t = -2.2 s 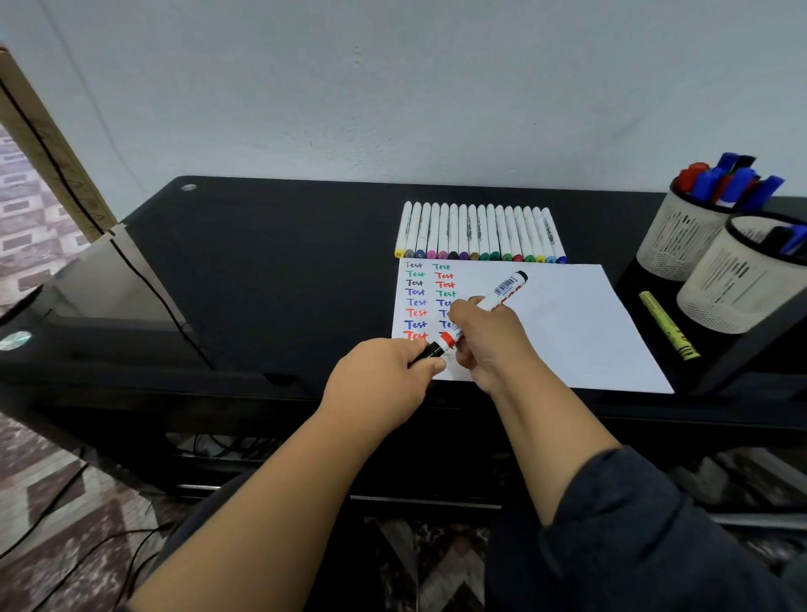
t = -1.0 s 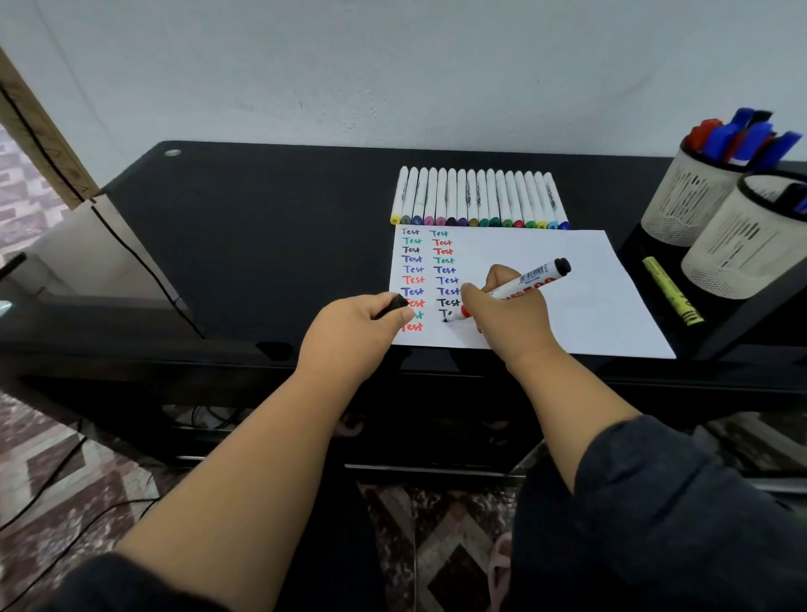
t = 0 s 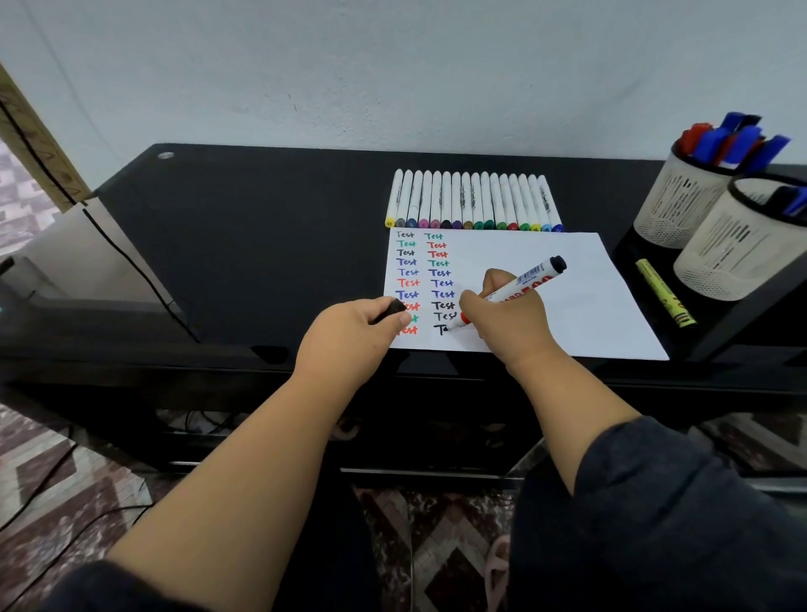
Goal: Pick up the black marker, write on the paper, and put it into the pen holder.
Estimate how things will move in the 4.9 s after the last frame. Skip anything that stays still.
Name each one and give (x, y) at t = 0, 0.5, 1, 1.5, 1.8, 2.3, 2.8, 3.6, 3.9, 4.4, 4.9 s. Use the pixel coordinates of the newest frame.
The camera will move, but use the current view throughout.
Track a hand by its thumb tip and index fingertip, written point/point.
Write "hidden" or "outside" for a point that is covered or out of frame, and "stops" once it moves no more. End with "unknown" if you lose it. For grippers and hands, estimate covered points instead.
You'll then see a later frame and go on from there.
black whiteboard marker: (507, 291) (512, 291) (519, 289) (524, 284) (507, 289) (499, 286) (495, 284) (480, 277) (507, 248) (724, 175) (802, 186)
black marker cap: (391, 309) (390, 309) (390, 311) (407, 320) (424, 325) (418, 309) (424, 305) (421, 295) (455, 254) (748, 176) outside
left hand: (405, 303)/(399, 290) (404, 304)/(397, 289) (402, 305)/(398, 292) (423, 321)/(416, 295) (438, 332)/(438, 302) (434, 313)/(426, 284) (442, 308)/(447, 298) (439, 296)/(430, 277) (476, 252)/(469, 238) (602, 214)/(577, 176) (582, 266)/(559, 230)
right hand: (467, 293)/(494, 302) (473, 296)/(500, 300) (480, 294)/(506, 299) (474, 279)/(502, 290) (456, 283)/(487, 298) (458, 267)/(474, 290) (461, 274)/(482, 287) (507, 242)/(547, 243) (535, 237)/(520, 221) (707, 170)/(698, 155) (788, 180)/(781, 170)

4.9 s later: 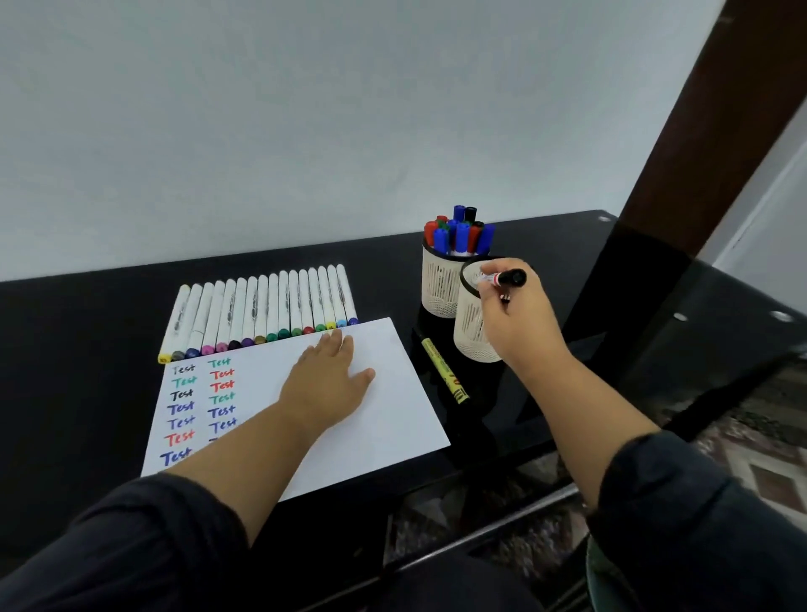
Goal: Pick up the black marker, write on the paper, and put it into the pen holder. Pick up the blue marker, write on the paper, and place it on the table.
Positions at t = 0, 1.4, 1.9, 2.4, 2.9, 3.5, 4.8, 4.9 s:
black marker cap: (512, 278) hidden hidden (489, 273) (489, 273) (489, 273) hidden hidden
white marker with blue ends: (347, 294) (347, 294) (347, 294) (347, 294) (347, 292) (369, 293) (290, 363) (293, 365)
left hand: (370, 364)/(348, 328) (360, 371)/(341, 339) (331, 367)/(317, 334) (328, 362)/(316, 327) (330, 359)/(318, 326) (327, 360)/(306, 316) (237, 406)/(244, 379) (237, 403)/(243, 375)
right hand: (483, 276)/(479, 266) (475, 268)/(480, 246) (442, 251)/(443, 239) (371, 286)/(362, 264) (345, 309)/(347, 306) (387, 274)/(378, 281) (241, 354)/(247, 379) (244, 357)/(250, 380)

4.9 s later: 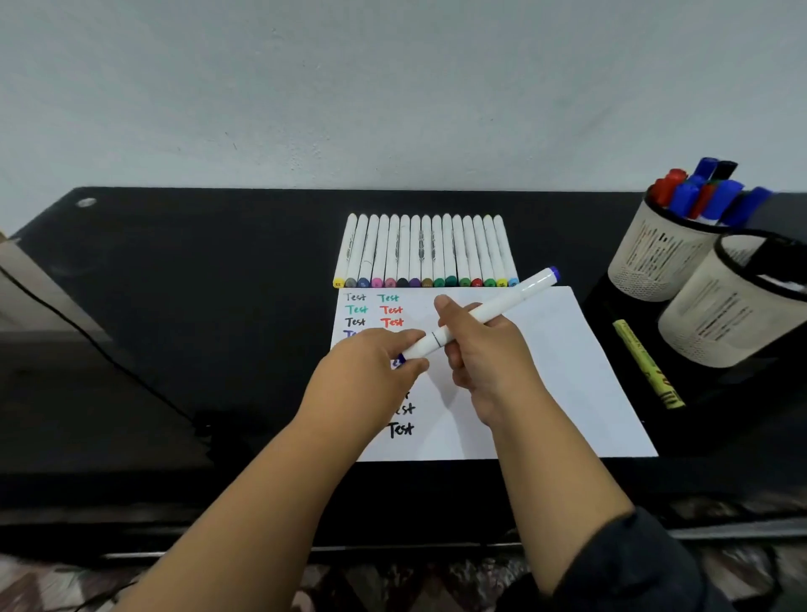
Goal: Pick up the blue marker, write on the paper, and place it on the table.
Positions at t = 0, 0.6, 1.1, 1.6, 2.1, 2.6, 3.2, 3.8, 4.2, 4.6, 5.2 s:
white marker with blue ends: (478, 317) (472, 317) (477, 311) (515, 299) (485, 250) (470, 263) (472, 262) (473, 261) (479, 259) (482, 259) (488, 247)
white cap with blue end: (416, 351) (420, 356) (421, 343) (380, 332) (364, 301) (364, 304) (364, 302) (370, 303) (372, 303) (374, 303) (378, 308)
left hand: (425, 345)/(427, 316) (429, 354)/(429, 371) (427, 344)/(423, 342) (395, 331)/(382, 317) (381, 302)/(375, 311) (373, 302)/(364, 284) (370, 299)/(364, 284) (378, 302)/(368, 285) (379, 301)/(370, 284) (379, 301)/(371, 285) (387, 308)/(377, 289)
right hand: (437, 298)/(442, 323) (433, 317)/(441, 331) (442, 316)/(443, 321) (469, 283)/(462, 294) (446, 255)/(459, 264) (428, 262)/(444, 277) (435, 262)/(448, 276) (438, 266)/(449, 276) (444, 267)/(456, 276) (449, 268)/(457, 275) (441, 248)/(454, 257)

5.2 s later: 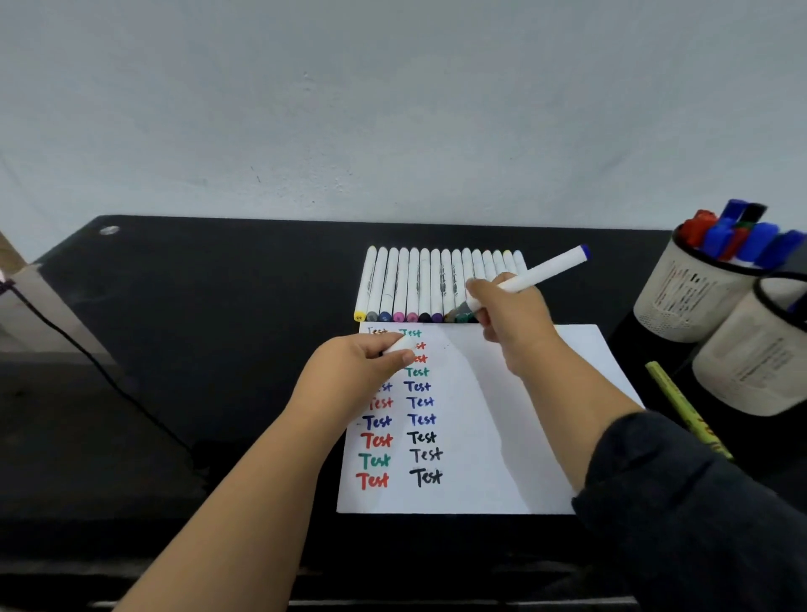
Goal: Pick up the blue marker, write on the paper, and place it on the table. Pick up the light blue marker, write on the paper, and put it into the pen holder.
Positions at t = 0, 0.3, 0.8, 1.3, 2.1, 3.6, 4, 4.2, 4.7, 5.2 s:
white marker with blue ends: (518, 284) (568, 331) (532, 376) (528, 375) (475, 388) (745, 435) (717, 429) stops
white cap with blue end: (403, 344) (432, 361) (429, 374) (434, 370) (398, 358) hidden hidden hidden hidden hidden
white marker with light blue ends: (521, 261) (521, 261) (521, 261) (521, 261) (521, 261) (521, 261) (521, 261) (521, 261) (534, 285) (553, 278)
left hand: (415, 345)/(402, 324) (445, 366)/(444, 343) (444, 381)/(446, 355) (443, 371)/(452, 351) (396, 354)/(402, 326) (436, 388)/(417, 348) stops
right hand: (469, 284)/(484, 294) (484, 310)/(509, 325) (458, 326)/(468, 359) (474, 343)/(503, 356) (466, 370)/(463, 368) (668, 407)/(675, 374) (636, 377)/(637, 350) (596, 348)/(594, 324) (541, 307)/(532, 303) (558, 288)/(563, 279)

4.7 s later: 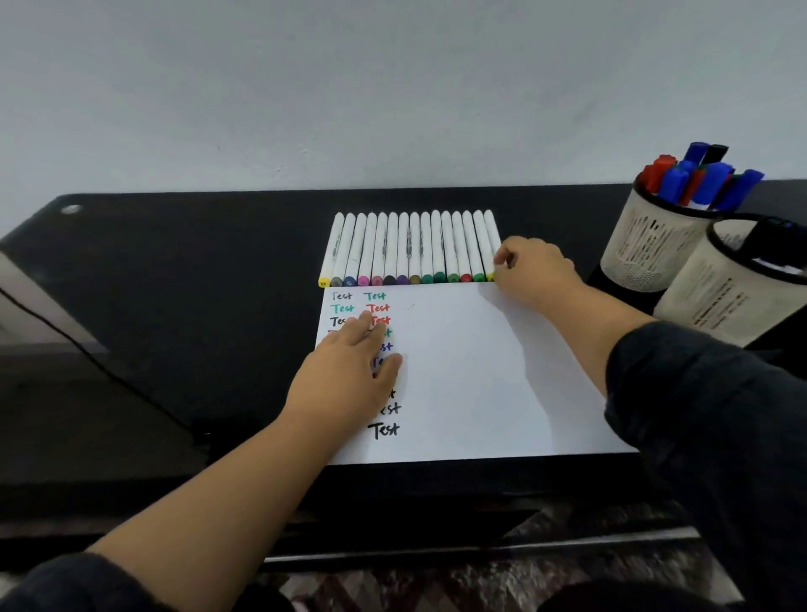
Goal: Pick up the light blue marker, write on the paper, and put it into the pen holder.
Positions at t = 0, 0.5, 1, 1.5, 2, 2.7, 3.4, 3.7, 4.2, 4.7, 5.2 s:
white marker with light blue ends: (496, 242) (513, 234) (469, 308) (443, 320) (450, 306) (452, 298) (450, 298) (501, 291) (489, 263) (461, 256) (460, 258)
white cap with light blue end: hidden hidden (406, 317) (387, 343) (390, 338) (388, 327) (394, 331) (366, 316) (356, 314) (350, 306) (360, 302)
left hand: (398, 344)/(383, 304) (397, 346)/(383, 306) (403, 345)/(380, 287) (391, 344)/(386, 314) (391, 340)/(391, 313) (390, 328)/(396, 309) (387, 327)/(393, 317) (356, 310)/(358, 277) (359, 308)/(350, 280) (350, 300)/(341, 277) (360, 297)/(350, 273)
right hand: (503, 265)/(496, 262) (519, 244)/(524, 235) (529, 287)/(522, 286) (500, 292)/(490, 296) (409, 299)/(408, 318) (409, 294)/(406, 310) (410, 300)/(407, 311) (454, 291)/(449, 299) (429, 251)/(441, 271) (419, 258)/(431, 273) (421, 261)/(433, 274)

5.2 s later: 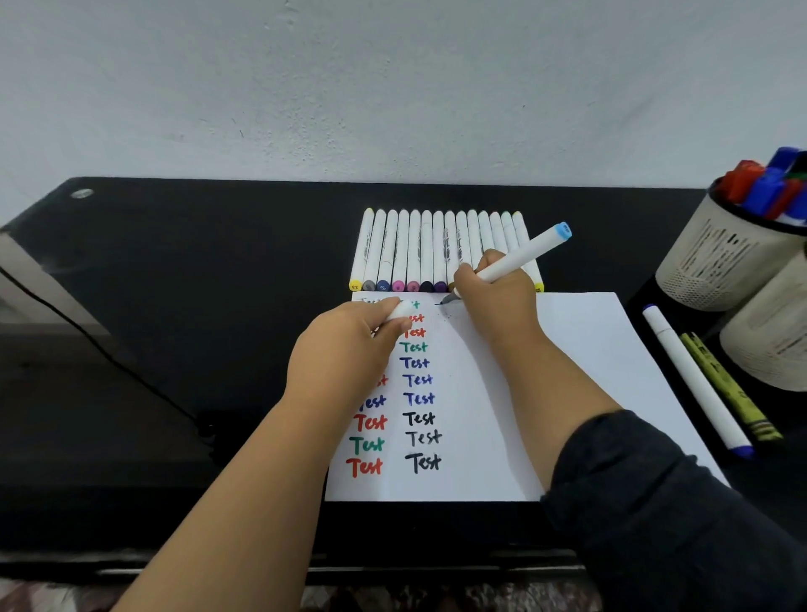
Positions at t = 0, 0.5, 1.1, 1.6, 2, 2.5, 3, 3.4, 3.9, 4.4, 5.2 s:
white marker with light blue ends: (507, 265) (511, 265) (514, 264) (519, 262) (528, 249) (558, 301) (525, 327) (526, 333) (499, 327) (593, 308) outside
white cap with light blue end: (400, 312) (403, 312) (404, 313) (403, 316) (405, 323) (439, 363) (432, 359) (442, 350) (431, 363) (565, 316) outside
left hand: (402, 306)/(389, 278) (407, 307)/(393, 280) (407, 307)/(395, 280) (406, 310)/(393, 282) (413, 322)/(401, 293) (452, 372)/(464, 349) (438, 368)/(436, 324) (434, 351)/(438, 313) (430, 363)/(425, 329) (558, 357)/(517, 284) (591, 359)/(558, 310)
right hand: (465, 267)/(481, 283) (471, 272)/(486, 284) (476, 276)/(494, 286) (479, 275)/(495, 284) (480, 261)/(489, 268) (486, 298)/(503, 312) (464, 303)/(513, 336) (468, 322)/(509, 344) (528, 327)/(543, 294) (627, 328)/(604, 296) outside

